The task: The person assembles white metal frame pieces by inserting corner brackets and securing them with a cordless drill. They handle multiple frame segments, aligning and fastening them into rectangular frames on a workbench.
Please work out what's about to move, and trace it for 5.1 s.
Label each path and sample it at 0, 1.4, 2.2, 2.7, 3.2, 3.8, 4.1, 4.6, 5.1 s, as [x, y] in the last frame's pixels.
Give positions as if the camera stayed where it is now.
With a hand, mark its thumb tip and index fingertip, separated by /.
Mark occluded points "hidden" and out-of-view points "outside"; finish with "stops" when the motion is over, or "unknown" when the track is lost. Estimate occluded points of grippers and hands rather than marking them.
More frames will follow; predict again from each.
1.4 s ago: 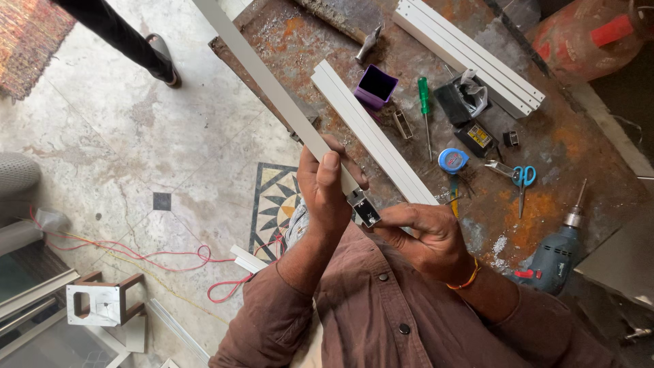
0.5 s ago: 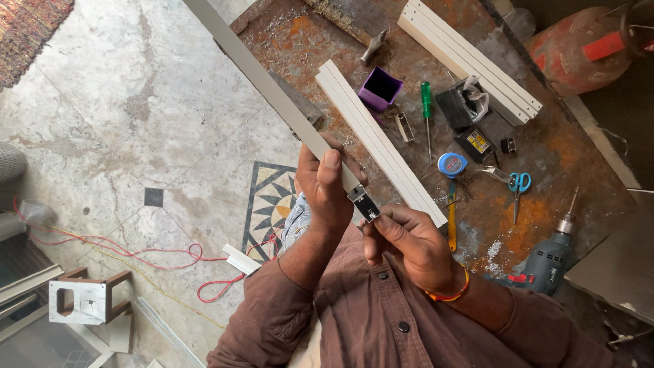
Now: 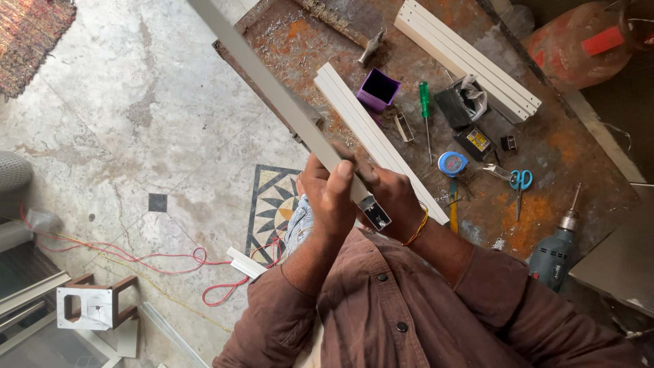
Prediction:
white L-shaped metal frame assembly: [281, 100] [333, 93] [295, 96] [265, 40] [262, 21] [272, 17] [273, 17] [288, 19] [299, 16]
grey and red power drill: [550, 260] [550, 260] [532, 278] [549, 249] [568, 247] [458, 269] [458, 269] [471, 291] [465, 298]
left hand: [345, 167]/[350, 154] [380, 151]/[373, 134] [297, 124]/[318, 126] [296, 86]/[307, 89] [289, 43]/[301, 54] [296, 33]/[312, 45] [299, 35]/[312, 43] [312, 39]/[323, 51] [322, 38]/[330, 46]
right hand: [345, 192]/[350, 151] [408, 185]/[403, 191] [544, 289]/[540, 298] [572, 275]/[531, 261] [587, 299]/[567, 276] [458, 322]/[480, 294] [466, 331]/[487, 292] [470, 339]/[522, 289] [500, 332]/[529, 300]

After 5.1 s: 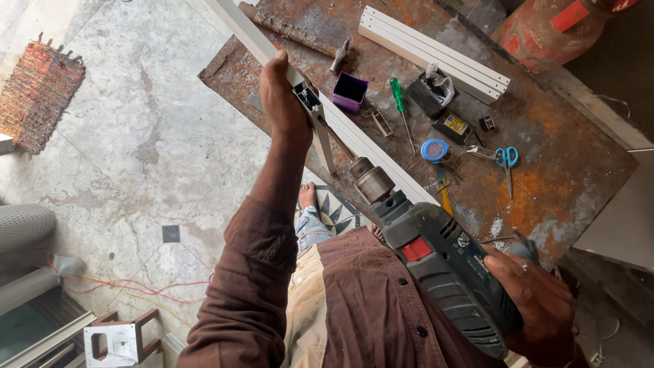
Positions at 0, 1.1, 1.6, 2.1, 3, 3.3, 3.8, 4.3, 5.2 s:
white L-shaped metal frame assembly: [254, 43] [253, 44] [254, 45] [251, 48] [251, 44] [238, 44] [193, 56] [205, 65] [230, 89]
grey and red power drill: [450, 268] [439, 276] [439, 274] [440, 274] [435, 278] [444, 264] [538, 241] [535, 228] [529, 226]
left hand: [276, 56]/[288, 62] [276, 59]/[287, 69] [275, 60]/[286, 69] [275, 61]/[285, 69] [274, 62]/[285, 69] [269, 63]/[279, 68] [235, 109]/[255, 110] [234, 126]/[258, 124] [255, 133]/[276, 132]
right hand: [477, 291]/[494, 252] [475, 299]/[487, 266] [475, 301]/[488, 268] [482, 299]/[487, 265] [476, 302]/[477, 272] [473, 314]/[495, 265] [564, 256]/[533, 240] [568, 247]/[531, 228] [355, 108]/[357, 97]

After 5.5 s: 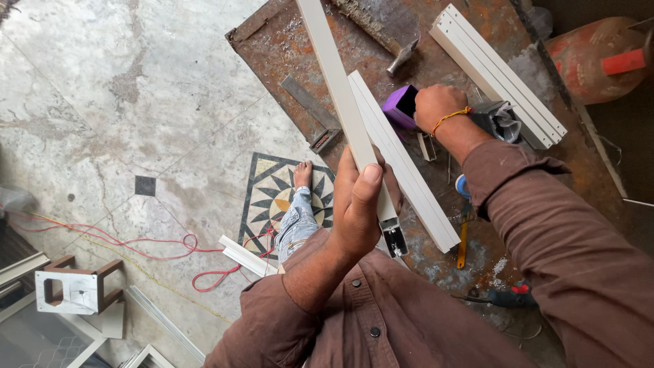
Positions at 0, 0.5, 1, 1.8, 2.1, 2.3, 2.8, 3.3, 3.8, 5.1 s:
white L-shaped metal frame assembly: [344, 102] [358, 97] [361, 94] [370, 94] [374, 93] [374, 92] [354, 79] [379, 94] [373, 142] [360, 116]
grey and red power drill: [516, 294] [516, 294] [516, 294] [516, 294] [516, 294] [516, 294] [516, 294] [516, 294] outside outside
small purple box: [402, 107] [421, 115] stops
long dark screw: hidden hidden [438, 243] [439, 222] [444, 219] [452, 217] [453, 203] [472, 190] [445, 226] hidden
left hand: [370, 167]/[386, 151] [375, 130]/[385, 132] [377, 121]/[385, 124] [388, 122]/[394, 125] [396, 124]/[397, 125] [397, 123]/[399, 125] [396, 125]/[397, 121] [431, 135]/[423, 123] [418, 171]/[410, 157] [389, 133]/[382, 122]
right hand: [423, 110]/[425, 107] [484, 165]/[484, 159] [446, 274]/[453, 265] [441, 240]/[448, 233] [443, 234]/[454, 228] [446, 230]/[460, 226] [459, 218]/[452, 209] [543, 308]/[538, 303] [556, 281]/[520, 269] outside/[519, 312]

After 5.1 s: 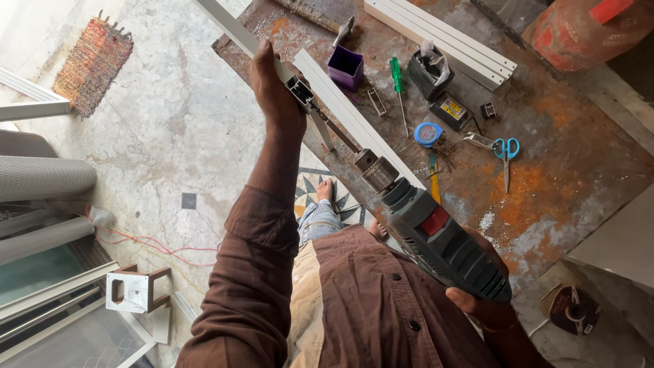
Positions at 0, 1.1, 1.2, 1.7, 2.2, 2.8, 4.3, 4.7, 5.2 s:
white L-shaped metal frame assembly: [243, 39] [252, 37] [251, 34] [250, 31] [216, 40] [188, 113] [316, 109] [302, 102] [270, 71]
grey and red power drill: [441, 240] [430, 254] [429, 253] [429, 254] [506, 242] [558, 241] [468, 252] stops
left hand: [263, 46]/[276, 52] [274, 52]/[287, 60] [275, 51]/[287, 60] [278, 54]/[288, 60] [249, 65]/[263, 70] [168, 144]/[213, 135] [278, 147]/[302, 134] [295, 141]/[306, 132] [283, 126]/[276, 106]
right hand: [451, 285]/[464, 230] [425, 289]/[459, 239] [426, 288]/[460, 239] [431, 282]/[460, 241] [510, 273]/[504, 250] [577, 247]/[555, 252] [530, 166]/[538, 142] [495, 179]/[515, 151] [345, 147]/[345, 129]

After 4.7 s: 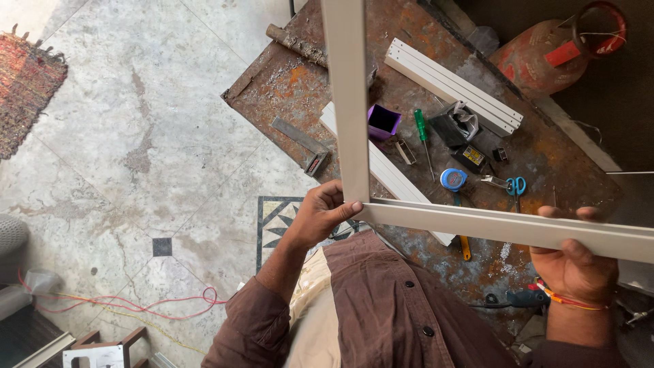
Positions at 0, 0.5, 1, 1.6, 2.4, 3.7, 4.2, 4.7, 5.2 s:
white L-shaped metal frame assembly: [355, 164] [321, 133] [358, 119] [389, 95] [375, 131] [345, 131] [349, 143] [339, 127] [342, 124]
white metal profile with drilled holes: [450, 93] [450, 93] [450, 93] [443, 94] [547, 86] [305, 107] [308, 94] stops
left hand: [355, 206]/[359, 193] [328, 185]/[318, 164] [443, 226]/[436, 180] [436, 211]/[422, 183] [377, 191]/[396, 190] [349, 175]/[363, 168] [351, 171]/[368, 169] [347, 168]/[365, 165] [337, 160]/[357, 157]
right hand: [565, 244]/[581, 222] [419, 215]/[419, 199] [397, 211]/[402, 178] [505, 126]/[503, 135] [541, 176]/[526, 156] [399, 118]/[396, 115] [385, 134]/[385, 127] [388, 119]/[389, 121] [388, 123]/[387, 122]

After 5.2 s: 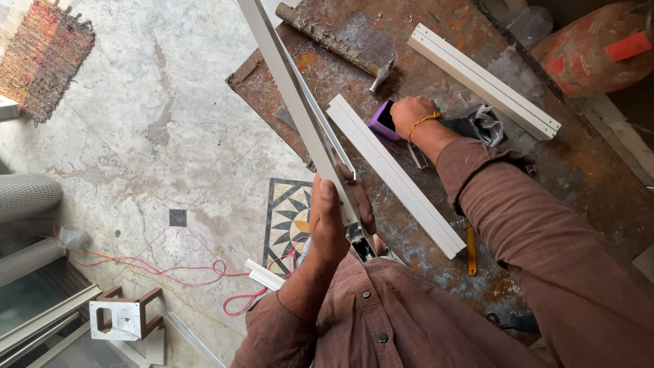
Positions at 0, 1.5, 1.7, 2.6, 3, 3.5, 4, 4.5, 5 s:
white L-shaped metal frame assembly: [332, 141] [361, 180] [361, 176] [360, 144] [352, 131] [361, 141] [361, 167] [330, 163] [307, 145]
white metal profile with drilled holes: [296, 107] [233, 82] [281, 102] [459, 96] [450, 77] [473, 83] stops
white grooved metal profile: [390, 183] [390, 183] [390, 183] [390, 183] [390, 183] [390, 183] [380, 177] [393, 217] [349, 115]
left hand: [321, 183]/[349, 176] [280, 210]/[317, 196] [321, 212]/[349, 197] [343, 276]/[363, 219] [322, 258]/[343, 210] [336, 232]/[358, 190] [328, 206]/[352, 173] [331, 211]/[362, 207] [338, 196]/[354, 162]
right hand: [404, 120]/[404, 118] [450, 272]/[445, 266] [447, 229]/[437, 222] [514, 125]/[519, 107] [495, 115]/[502, 100] [484, 153]/[491, 156] [429, 243]/[424, 222] [428, 276]/[439, 272] [386, 211]/[410, 206]

